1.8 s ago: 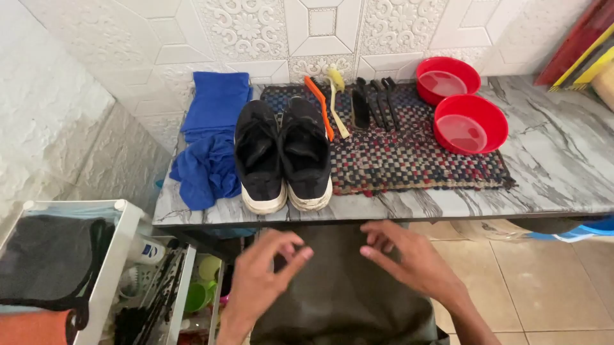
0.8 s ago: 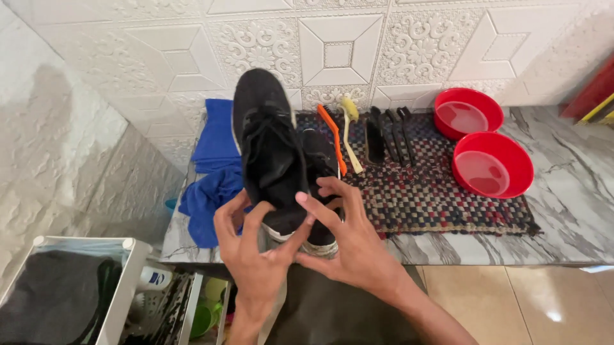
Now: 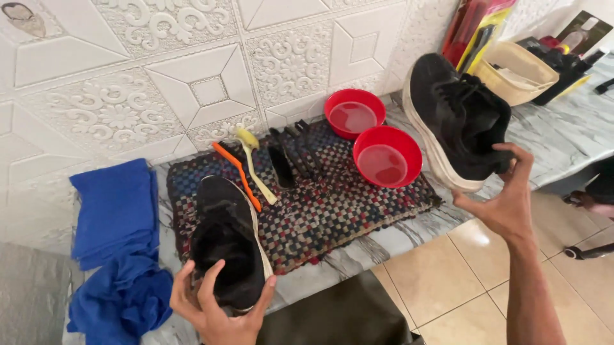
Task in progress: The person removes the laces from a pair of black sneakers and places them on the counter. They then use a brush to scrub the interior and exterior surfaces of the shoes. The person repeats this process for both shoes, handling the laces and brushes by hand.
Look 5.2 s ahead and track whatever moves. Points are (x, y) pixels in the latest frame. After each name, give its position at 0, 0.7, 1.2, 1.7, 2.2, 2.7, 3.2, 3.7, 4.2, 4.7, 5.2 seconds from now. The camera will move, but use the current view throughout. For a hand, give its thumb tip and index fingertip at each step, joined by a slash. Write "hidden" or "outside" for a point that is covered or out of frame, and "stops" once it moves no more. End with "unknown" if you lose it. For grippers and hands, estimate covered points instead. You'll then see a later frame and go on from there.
black sneaker with white sole: (230, 244) (236, 244) (233, 255) (226, 258) (226, 256) (223, 256) (223, 258) (223, 258) (230, 250) (237, 245) (231, 250)
black sneaker with white sole: (457, 123) (436, 146) stops
black shoelace: (224, 217) (230, 213) (223, 217) (215, 221) (206, 215) (239, 192) (218, 221) (232, 192) (198, 241) (174, 247) (215, 230)
left hand: (267, 277)/(223, 266) (274, 283)/(241, 280) (215, 241)/(204, 223) (205, 231)/(197, 218) (199, 223)/(204, 219) (208, 232)/(212, 225) (215, 227)/(215, 222) (209, 220)/(218, 215) (187, 265)/(186, 254) (120, 248)/(114, 255) (210, 242)/(216, 235)
right hand: (456, 190)/(498, 148) (473, 170)/(526, 142) (220, 232)/(224, 211) (209, 216)/(206, 193) (196, 204)/(196, 204) (266, 102)/(267, 107) (216, 225)/(208, 216) (257, 134)/(258, 128) (242, 248)/(252, 227) (258, 235)/(270, 230) (250, 240)/(259, 228)

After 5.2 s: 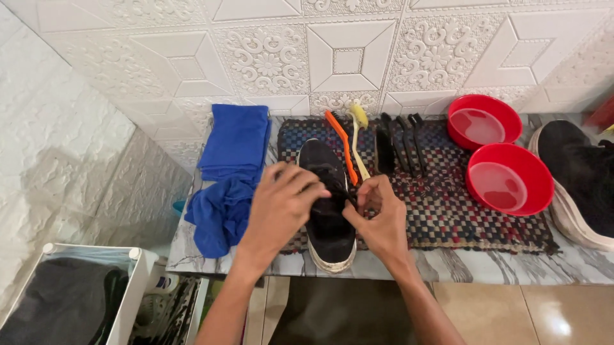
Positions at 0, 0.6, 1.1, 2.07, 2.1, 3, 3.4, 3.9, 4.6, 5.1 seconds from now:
black shoelace: (324, 182) (326, 178) (317, 178) (320, 171) (323, 169) (329, 176) (358, 173) (284, 198) (330, 178) (281, 210)
left hand: (320, 190)/(326, 186) (341, 191)/(339, 189) (314, 203)/(290, 178) (306, 192)/(298, 181) (307, 192)/(298, 182) (290, 192)/(283, 187) (320, 189)/(323, 170) (264, 169)/(260, 174) (337, 188)/(327, 185) (237, 234)/(249, 194)
right hand: (348, 203)/(361, 195) (347, 198)/(360, 177) (343, 193)/(327, 174) (320, 192)/(333, 160) (320, 190)/(340, 156) (358, 159)/(357, 169) (374, 184)/(398, 176) (346, 201)/(354, 194) (347, 198)/(351, 202) (349, 199)/(357, 204)

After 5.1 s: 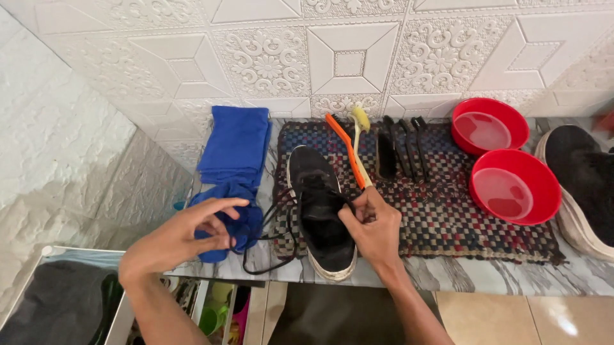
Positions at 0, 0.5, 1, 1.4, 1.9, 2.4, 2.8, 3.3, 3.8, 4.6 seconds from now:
black sneaker with white sole: (322, 212) (325, 213) (322, 211) (316, 213) (322, 200) (316, 210) (303, 207) (307, 208) (315, 209) (324, 219)
black shoelace: (277, 218) (327, 184) (283, 223) (310, 186) (336, 173) (354, 184) (362, 190) (379, 207) (292, 186) (297, 204)
left hand: (232, 243)/(245, 201) (336, 198)/(334, 190) (271, 196)/(258, 178) (288, 201)/(287, 181) (282, 197)/(284, 196) (271, 200)/(278, 203) (279, 203)/(288, 196) (300, 194)/(296, 193) (305, 191)/(284, 189) (302, 189)/(298, 197)
right hand: (347, 207)/(355, 212) (340, 202)/(345, 187) (333, 196)/(315, 177) (331, 187)/(326, 197) (409, 148)/(369, 164) (463, 141)/(442, 175) (424, 172)/(421, 173) (313, 224)/(329, 198) (344, 217)/(347, 200) (345, 219)/(347, 203)

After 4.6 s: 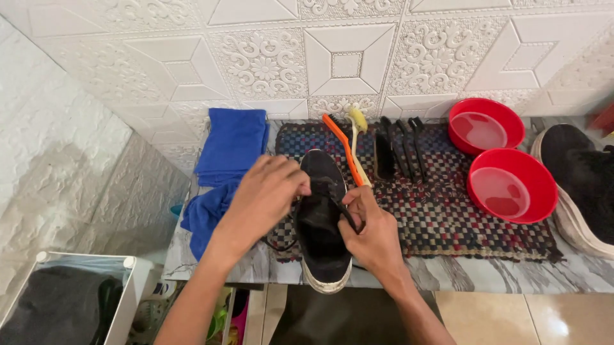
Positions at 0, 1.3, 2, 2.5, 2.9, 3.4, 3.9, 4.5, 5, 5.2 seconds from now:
black sneaker with white sole: (323, 220) (319, 225) (324, 223) (320, 225) (319, 223) (312, 228) (306, 223) stops
black shoelace: (296, 206) (284, 208) (284, 212) (257, 194) (274, 191) (293, 196) (307, 194) (337, 188) (358, 209) (312, 192)
left hand: (301, 191)/(298, 199) (280, 198)/(289, 190) (270, 195)/(273, 203) (305, 222)/(300, 191) (286, 210)/(295, 190) (284, 214)/(287, 198) (279, 208)/(281, 190) (278, 204)/(279, 182) (299, 220)/(304, 204) (297, 215)/(295, 206)
right hand: (344, 220)/(346, 204) (339, 219)/(350, 210) (351, 207)/(353, 195) (333, 212)/(322, 197) (330, 206)/(325, 201) (333, 199)/(342, 212) (347, 182)/(344, 187) (430, 174)/(403, 194) (368, 201)/(365, 202) (308, 228)/(313, 200)

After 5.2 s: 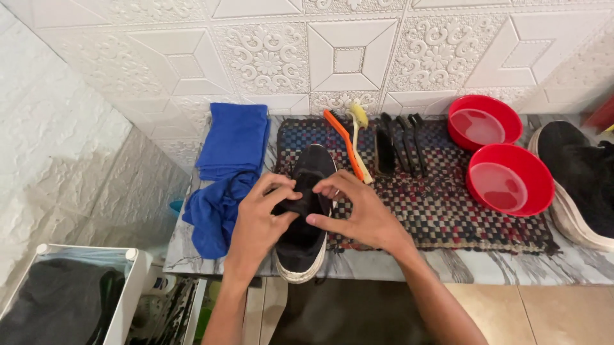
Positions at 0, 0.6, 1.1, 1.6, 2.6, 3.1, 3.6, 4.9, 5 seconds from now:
black sneaker with white sole: (305, 214) (313, 217) (311, 213) (305, 214) (327, 205) (334, 204) (339, 205) (340, 203) (349, 205)
black shoelace: (315, 183) (333, 182) (358, 191) (374, 187) (307, 178) (328, 177) (270, 177) (283, 175) (259, 176)
left hand: (299, 207)/(298, 198) (293, 206)/(291, 202) (280, 211)/(292, 202) (284, 209)/(296, 200) (289, 177)/(298, 169) (328, 179)/(323, 177) (344, 206)/(341, 187) (245, 162)/(248, 162) (197, 158)/(193, 156)
right hand: (311, 219)/(316, 192) (380, 151)/(354, 167) (436, 143)/(390, 163) (419, 166)/(423, 172) (353, 228)/(354, 224) (365, 218)/(364, 226) (363, 218)/(362, 234) (357, 220)/(362, 244) (372, 218)/(374, 241)

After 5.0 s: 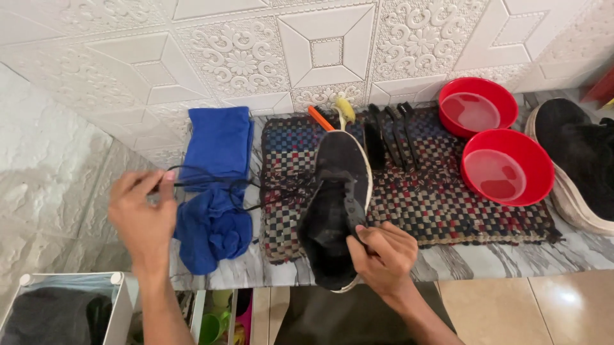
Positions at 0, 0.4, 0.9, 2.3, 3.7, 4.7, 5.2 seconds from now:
black sneaker with white sole: (335, 210) (332, 211) (329, 205) (287, 168) (311, 222) (305, 221) (297, 222)
black shoelace: (240, 185) (269, 190) (277, 182) (363, 229) (350, 241) (391, 240) (392, 230)
left hand: (169, 173)/(165, 171) (329, 223)/(311, 180) (312, 202)/(313, 178) (263, 143)/(275, 132) (312, 181)/(318, 185) (297, 186)/(299, 186) (284, 188)/(286, 190)
right hand: (360, 222)/(363, 246) (357, 233)/(355, 237) (328, 215)/(329, 182) outside/(495, 337) (391, 234)/(385, 256) (523, 297)/(487, 297) (501, 279)/(503, 283)

